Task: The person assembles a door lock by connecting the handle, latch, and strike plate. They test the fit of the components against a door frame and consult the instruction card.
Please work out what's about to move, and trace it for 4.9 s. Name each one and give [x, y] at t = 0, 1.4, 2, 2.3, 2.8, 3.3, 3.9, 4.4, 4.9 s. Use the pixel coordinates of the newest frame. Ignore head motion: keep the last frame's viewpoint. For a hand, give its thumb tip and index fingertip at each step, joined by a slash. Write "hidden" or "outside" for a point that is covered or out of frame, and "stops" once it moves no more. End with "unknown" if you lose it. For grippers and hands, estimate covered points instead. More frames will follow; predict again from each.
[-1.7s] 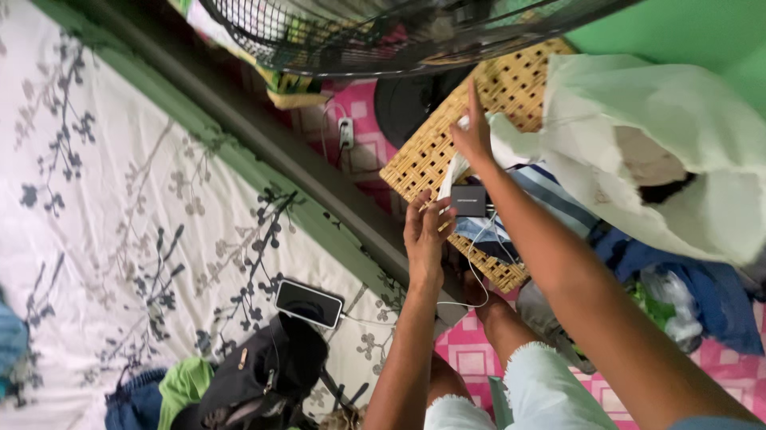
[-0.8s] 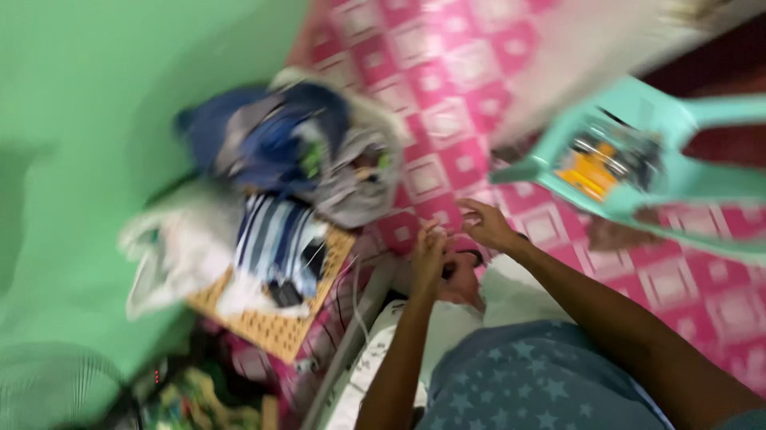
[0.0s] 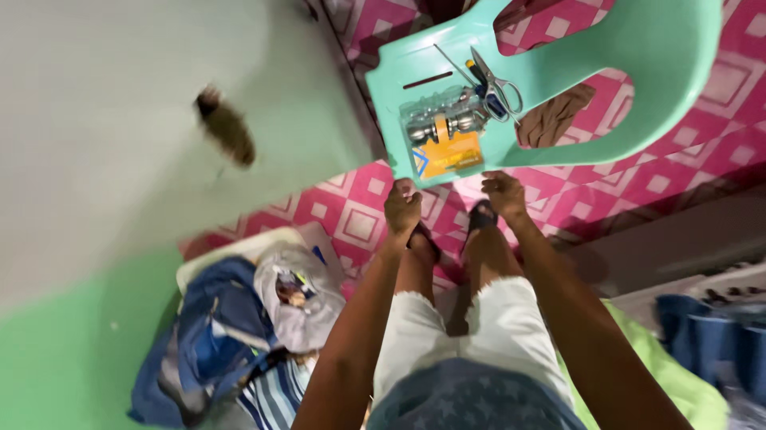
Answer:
silver metal scissors: [494, 86] [443, 100] [435, 86] [435, 88] [434, 87] [435, 87] [431, 88] [425, 88] [488, 67]
clear plastic package cover: [429, 103] [417, 65] [417, 67] [421, 67] [424, 68] [425, 66] [423, 68] [421, 66] [422, 62]
left hand: [418, 186]/[409, 173] [400, 71]/[404, 70] [398, 69]/[402, 67] [405, 69]/[409, 69] [407, 68]/[413, 68] [407, 67]/[412, 67] [408, 67]/[414, 67] [409, 61]/[414, 59] [413, 56]/[398, 47]
right hand: [481, 175]/[474, 163] [463, 122]/[477, 96] [456, 102]/[464, 78] [464, 102]/[476, 87] [462, 102]/[476, 89] [466, 95]/[472, 86] [462, 99]/[478, 87] [456, 99]/[468, 86] [509, 86]/[535, 88]

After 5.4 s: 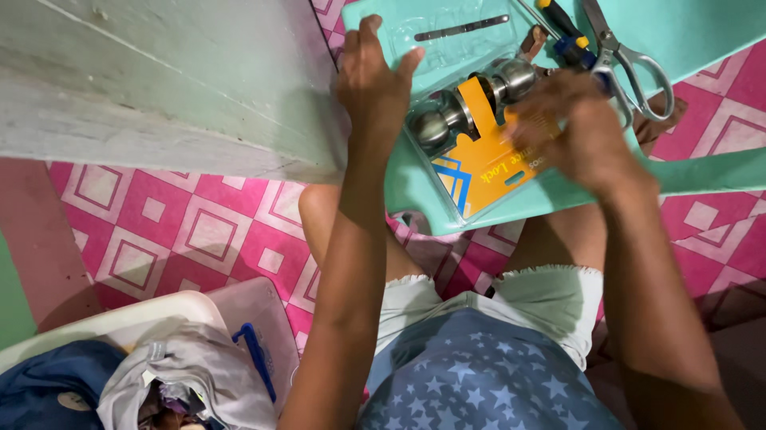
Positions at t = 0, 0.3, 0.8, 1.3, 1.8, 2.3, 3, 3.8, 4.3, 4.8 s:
orange Entrance Lock card: [488, 161] [478, 159] [533, 101] [662, 27] [662, 26] [667, 51] stops
steel door knob with spindle: [436, 127] [436, 127] [436, 127] [436, 127] [436, 120] [439, 121] [446, 112] [430, 134] [412, 130] [405, 128]
steel door knob with brass-backed plate: [510, 80] [510, 80] [510, 80] [510, 80] [510, 80] [498, 88] [542, 91] [552, 105] [563, 99] [549, 148]
left hand: [418, 53]/[376, 22] [415, 95]/[398, 78] [411, 96]/[412, 95] [412, 91]/[414, 89] [437, 148]/[425, 107] [428, 158]/[417, 118] [440, 144]/[432, 88] [439, 138]/[434, 122] [412, 129]/[409, 120] [405, 125]/[400, 115]
right hand: [525, 135]/[533, 102] [491, 182]/[505, 105] [585, 90]/[584, 85] [721, 54]/[733, 18] [696, 53]/[746, 17] [518, 115]/[497, 66] [527, 120]/[541, 69] [577, 87]/[557, 81] [587, 92]/[573, 79] [561, 122]/[554, 117]

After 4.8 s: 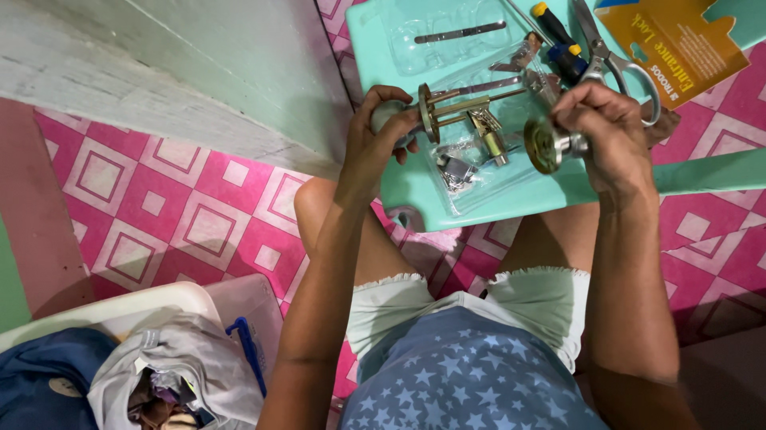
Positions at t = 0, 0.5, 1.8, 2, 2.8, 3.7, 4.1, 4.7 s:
steel door knob with spindle: [412, 117] [424, 117] [433, 120] [437, 125] [417, 112] [418, 102] stops
steel door knob with brass-backed plate: [555, 143] [547, 146] [576, 118] [575, 118] [550, 113] [529, 78] [522, 69] [522, 69]
left hand: [412, 113]/[408, 103] [431, 116]/[422, 103] [446, 144]/[430, 101] [450, 148]/[435, 103] [431, 133]/[411, 97] [434, 121]/[412, 88] stops
right hand: [567, 115]/[560, 110] [534, 114]/[531, 94] [630, 63]/[599, 77] [631, 62]/[605, 75] [564, 102]/[573, 83] [517, 87]/[538, 64] [500, 107]/[513, 97] [549, 104]/[558, 104]

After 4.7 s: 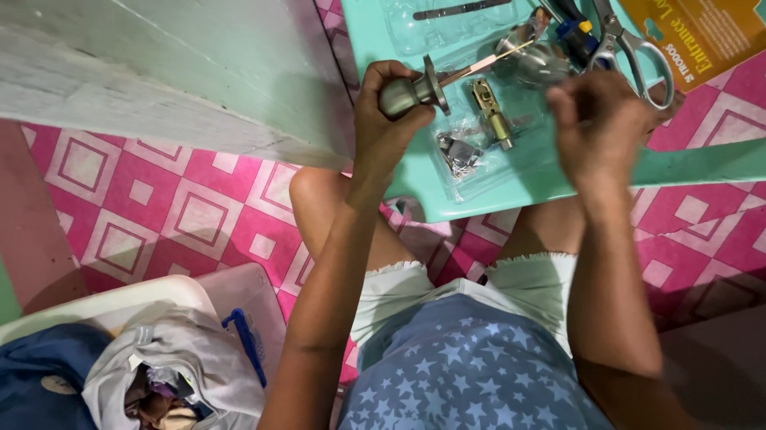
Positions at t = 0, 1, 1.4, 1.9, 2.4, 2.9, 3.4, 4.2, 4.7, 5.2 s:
steel door knob with spindle: [415, 91] [416, 95] [415, 95] [420, 96] [436, 107] [456, 103] [455, 98] [447, 83] stops
brass latch with blue faceplate: [492, 115] [487, 93] [498, 92] [517, 114] [561, 103] [558, 101] [564, 98] [575, 116] [567, 139] [573, 116]
left hand: [431, 112]/[408, 78] [431, 114]/[409, 79] [430, 114]/[409, 79] [432, 118]/[414, 81] [445, 122]/[428, 90] [468, 114]/[450, 83] [453, 123]/[458, 72] [509, 136]/[494, 94] [525, 153]/[502, 111] [488, 157]/[483, 124]
right hand: [555, 96]/[564, 97] [471, 100]/[504, 108] [482, 98]/[507, 92] [540, 71]/[544, 86] [602, 70]/[587, 65] [584, 85]/[581, 82] [553, 101]/[581, 91] [566, 109]/[568, 89] [548, 109]/[536, 72] [562, 118]/[585, 107]

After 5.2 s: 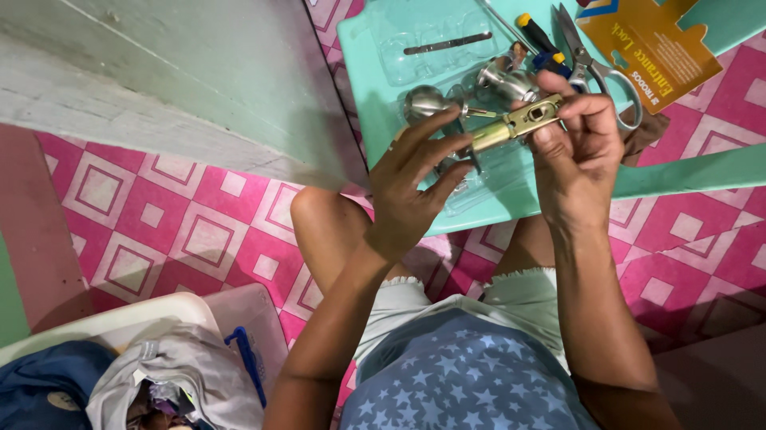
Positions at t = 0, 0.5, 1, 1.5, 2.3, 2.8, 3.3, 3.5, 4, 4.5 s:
steel door knob with brass-backed plate: [506, 84] [506, 84] [503, 79] [544, 101] [583, 95] [545, 109] [570, 103] [561, 106] [534, 125] [533, 123]
brass latch with blue faceplate: [511, 125] [485, 116] [437, 109] [433, 110] [444, 130] [453, 132] [483, 153] [480, 154] [434, 128] [431, 132]
left hand: [473, 166]/[466, 135] [457, 158]/[444, 124] [424, 142]/[409, 117] [418, 144]/[405, 122] [424, 157]/[415, 134] [440, 162]/[428, 140] [485, 188]/[469, 165] [484, 184]/[468, 160] [417, 164]/[405, 146] [405, 161]/[401, 137]
right hand: [541, 129]/[562, 119] [581, 94]/[586, 76] [495, 105]/[519, 56] [555, 135]/[586, 85] [579, 133]/[614, 90] [559, 121]/[560, 96] [594, 104]/[591, 88] [553, 117]/[579, 93] [514, 153]/[542, 118] [515, 148]/[544, 115]

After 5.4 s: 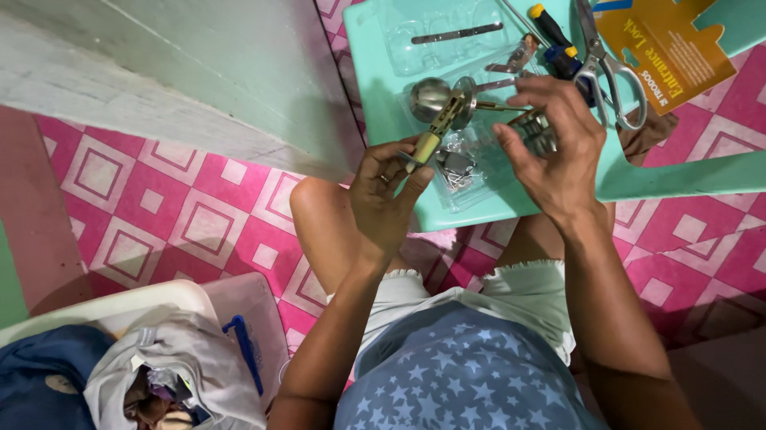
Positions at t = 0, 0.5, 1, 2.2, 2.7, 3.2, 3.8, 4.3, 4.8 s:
left hand: [428, 172]/[408, 151] [438, 206]/[386, 133] unknown
right hand: [496, 126]/[518, 104] [468, 114]/[477, 76] unknown

